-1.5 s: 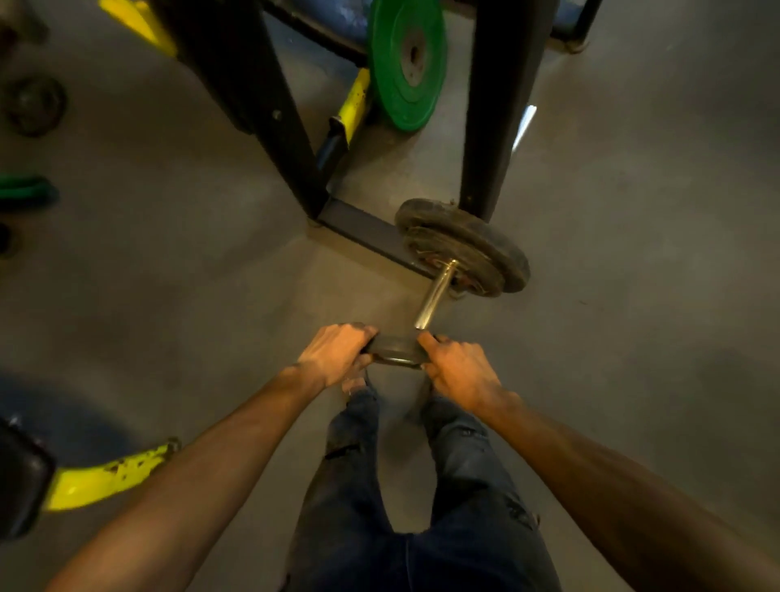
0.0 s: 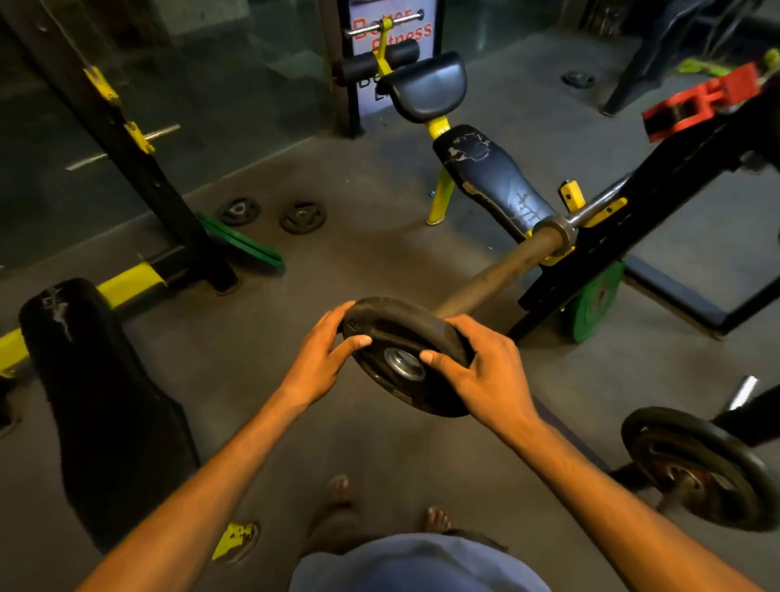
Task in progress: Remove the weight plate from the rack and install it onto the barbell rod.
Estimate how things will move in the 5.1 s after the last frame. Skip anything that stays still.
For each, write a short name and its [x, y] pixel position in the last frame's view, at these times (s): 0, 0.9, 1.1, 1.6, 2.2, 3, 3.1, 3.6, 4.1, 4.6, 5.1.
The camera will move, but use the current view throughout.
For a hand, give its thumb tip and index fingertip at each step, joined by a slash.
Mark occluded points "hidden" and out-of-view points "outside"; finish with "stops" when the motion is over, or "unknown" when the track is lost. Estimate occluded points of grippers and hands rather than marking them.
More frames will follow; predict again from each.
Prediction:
black weight plate: [406, 358] [490, 274] [512, 258] [524, 248] [537, 241] [552, 227] stops
black weight plate with dark red center: [690, 481] [690, 481] [690, 481] [690, 481] [690, 481] [690, 481] [690, 481] [690, 481] [695, 472] [677, 479] [631, 535]
left hand: [371, 333]/[366, 303] [473, 257]/[458, 226] [508, 229]/[481, 207] [511, 220]/[497, 212] [524, 248]/[517, 184] [604, 291]/[624, 270] [632, 332]/[652, 313] [721, 477]/[721, 453] [697, 467]/[703, 443] [679, 470]/[687, 460] [638, 512]/[639, 506]
right hand: [424, 350]/[432, 331] [503, 275]/[522, 259] [527, 255]/[548, 243] [539, 238]/[564, 223] [568, 234]/[587, 258] [631, 332]/[659, 335] [667, 372]/[690, 374] [775, 531]/outside [756, 521]/[770, 497] [733, 514]/[752, 498] [688, 563]/[695, 560]

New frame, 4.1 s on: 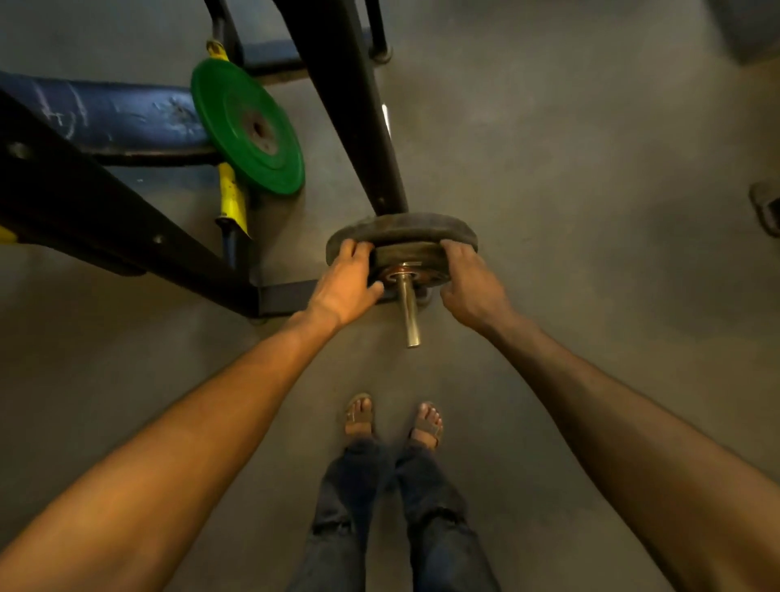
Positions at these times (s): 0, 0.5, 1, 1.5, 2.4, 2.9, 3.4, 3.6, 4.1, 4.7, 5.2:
black weight plate with dark red center: [406, 264] [406, 278] [408, 379] outside outside outside outside outside outside outside outside
left hand: [382, 285]/[372, 250] [381, 295]/[380, 275] [371, 395]/[373, 381] outside outside outside outside outside outside outside outside/[30, 586]
right hand: [449, 283]/[443, 244] [439, 287]/[440, 255] [436, 385]/[440, 371] outside outside outside outside outside outside outside outside/[156, 587]

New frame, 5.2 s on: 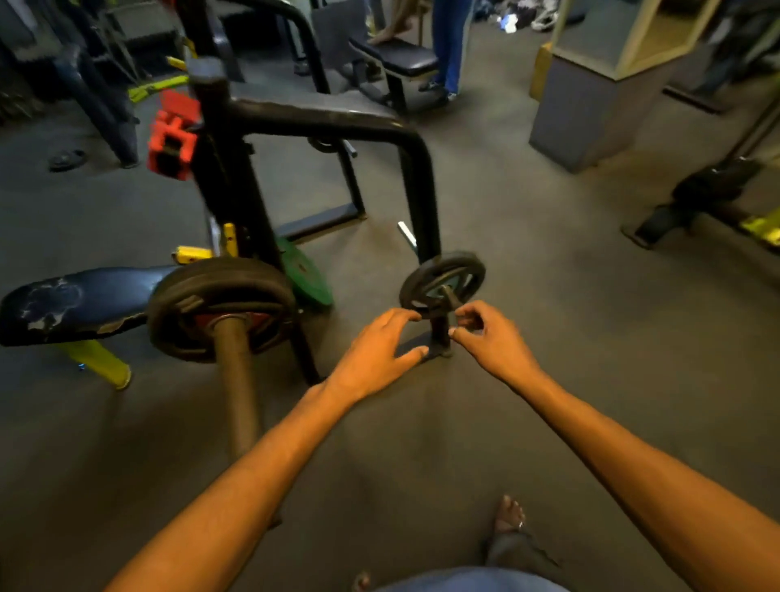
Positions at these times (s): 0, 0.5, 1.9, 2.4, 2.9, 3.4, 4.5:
left hand: [425, 348]/[418, 317] [580, 287]/[567, 265] [480, 60]/[469, 66] [404, 45]/[395, 52] [362, 41]/[353, 49] [328, 56]/[325, 64] [325, 94]/[328, 95]
right hand: [450, 331]/[454, 319] [607, 286]/[608, 276] [492, 56]/[485, 60] [417, 32]/[412, 40] [365, 29]/[360, 35] [322, 39]/[318, 45] [308, 99]/[306, 102]

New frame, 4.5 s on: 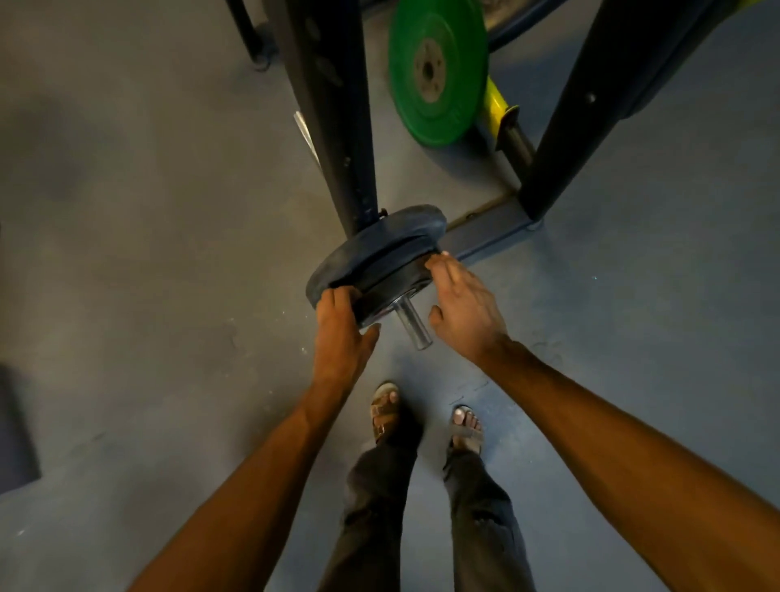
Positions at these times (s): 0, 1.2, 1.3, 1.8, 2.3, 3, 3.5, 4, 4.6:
black weight plate with red triangle center: [395, 290] [438, 379] [453, 408] outside outside outside outside outside outside
left hand: [381, 327]/[361, 298] [420, 404]/[410, 391] [434, 443]/[423, 418] outside unknown
right hand: [438, 310]/[432, 261] [478, 379]/[473, 363] [498, 412]/[496, 401] outside unknown

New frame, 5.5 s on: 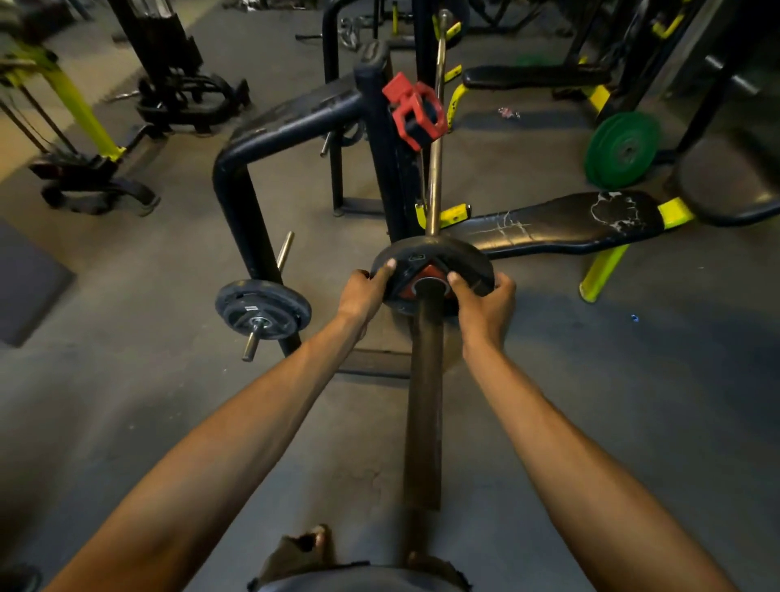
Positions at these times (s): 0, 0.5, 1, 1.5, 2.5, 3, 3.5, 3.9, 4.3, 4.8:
black weight plate with white label: [261, 317] [261, 317] [261, 317] [255, 315] [232, 390] [195, 461] [250, 533] [414, 542] [420, 501] [427, 438]
left hand: [393, 259]/[379, 278] [240, 333]/[242, 330] [215, 329]/[215, 316] [231, 324]/[225, 301] [200, 387]/[204, 381] [139, 454]/[153, 430] [187, 530]/[199, 477] [372, 544]/[354, 501] [377, 517]/[364, 474] [373, 467]/[369, 410]
right hand: [453, 275]/[487, 273] [254, 323]/[276, 310] [231, 330]/[251, 312] [263, 321]/[261, 297] [250, 382]/[244, 371] [188, 471]/[203, 448] [240, 569]/[264, 523] [433, 579]/[446, 525] [446, 519]/[454, 470] [471, 448]/[507, 429]

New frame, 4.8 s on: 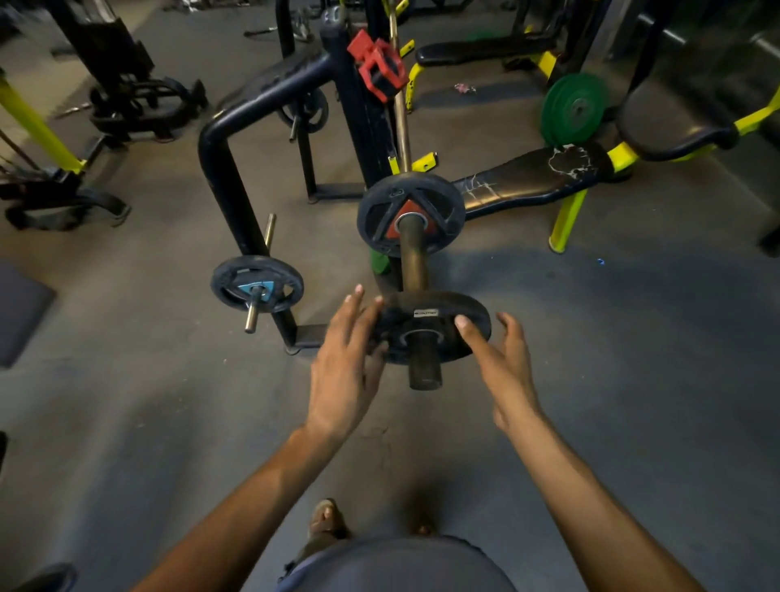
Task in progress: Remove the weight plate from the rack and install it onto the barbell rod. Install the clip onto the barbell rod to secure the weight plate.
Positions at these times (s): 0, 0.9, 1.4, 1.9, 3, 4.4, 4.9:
black weight plate with white label: [424, 327] [419, 269] [414, 225] stops
red barbell clip: [378, 65] [378, 65] [378, 65] [378, 65] [377, 61] [411, 338] [420, 401]
left hand: [384, 346]/[375, 298] [356, 295]/[378, 242] [356, 232]/[387, 186] [371, 242]/[387, 186] [383, 61]/[375, 74] [400, 354]/[384, 290] [405, 419]/[400, 359]
right hand: [460, 320]/[488, 310] [433, 245]/[468, 256] [432, 197]/[450, 216] [432, 208]/[452, 220] [388, 50]/[390, 59] [433, 346]/[408, 294] [444, 421]/[432, 371]

